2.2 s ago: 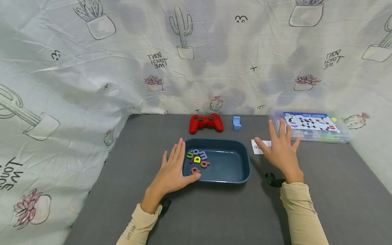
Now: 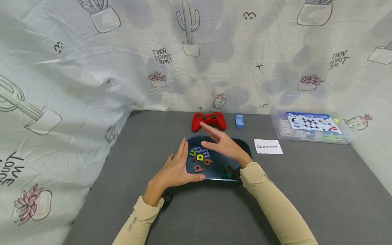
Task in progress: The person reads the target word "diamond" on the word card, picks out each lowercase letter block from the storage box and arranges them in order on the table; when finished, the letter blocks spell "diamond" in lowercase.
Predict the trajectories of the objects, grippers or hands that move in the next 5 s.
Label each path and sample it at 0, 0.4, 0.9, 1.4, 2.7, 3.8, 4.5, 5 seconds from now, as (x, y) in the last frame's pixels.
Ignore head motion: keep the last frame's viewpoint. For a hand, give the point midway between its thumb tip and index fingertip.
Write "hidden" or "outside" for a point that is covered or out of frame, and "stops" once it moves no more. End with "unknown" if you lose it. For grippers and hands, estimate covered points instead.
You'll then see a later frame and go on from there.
reddish-brown letter d block: (208, 162) (208, 162) (208, 162) (207, 164) (216, 152) (255, 140) (263, 148) (259, 157)
right hand: (199, 133) (196, 152) (203, 165) (203, 167) (211, 149) (251, 139) (262, 144) (259, 154)

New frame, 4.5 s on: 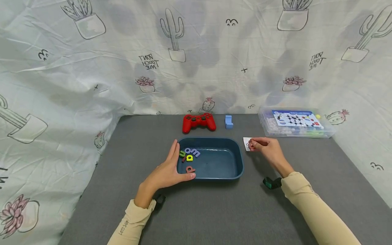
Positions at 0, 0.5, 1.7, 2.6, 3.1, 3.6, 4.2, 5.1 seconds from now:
reddish-brown letter d block: (251, 146) (248, 155) stops
right hand: (250, 142) (249, 152) (247, 158) (239, 112) (211, 112) (189, 130) (182, 151) (187, 163)

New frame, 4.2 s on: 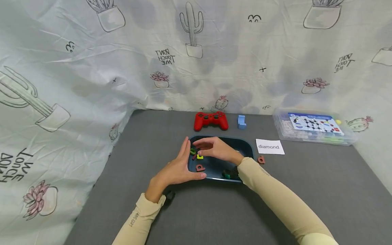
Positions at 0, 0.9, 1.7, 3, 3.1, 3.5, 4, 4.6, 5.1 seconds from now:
dark red letter i block: (194, 157) hidden (200, 150) (244, 142) (246, 143) (259, 146) (267, 155) (268, 159) (268, 159)
right hand: (194, 149) (198, 161) (197, 149) (238, 142) (241, 142) (255, 147) (266, 157) (265, 160) (266, 161)

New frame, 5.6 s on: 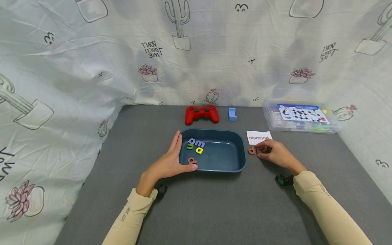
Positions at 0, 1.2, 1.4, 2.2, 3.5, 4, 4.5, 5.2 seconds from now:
yellow letter a block: (199, 150) (199, 150) (199, 150) (199, 150) (200, 152) (200, 154) (200, 148) (209, 135)
right hand: (256, 153) (263, 115) (258, 105) (206, 120) (197, 153) (198, 156) (197, 150) (207, 136)

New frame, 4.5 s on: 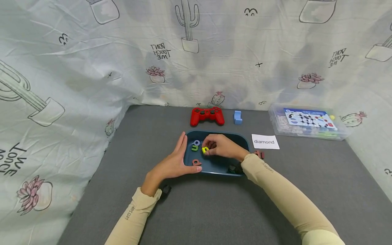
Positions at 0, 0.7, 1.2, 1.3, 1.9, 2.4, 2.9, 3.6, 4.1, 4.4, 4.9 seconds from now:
yellow letter a block: (205, 150) (215, 137) (234, 137) (237, 138) (253, 142) (263, 148) (269, 150) (271, 155) stops
right hand: (202, 151) (212, 138) (230, 137) (233, 138) (249, 143) (259, 149) (267, 150) (269, 156) (269, 156) (269, 156) (262, 155)

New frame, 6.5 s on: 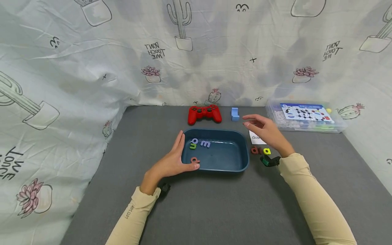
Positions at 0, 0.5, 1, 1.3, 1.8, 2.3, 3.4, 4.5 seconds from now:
right hand: (243, 122) (228, 117) (215, 119) (207, 125) (200, 135) (200, 141) (203, 153) (203, 149)

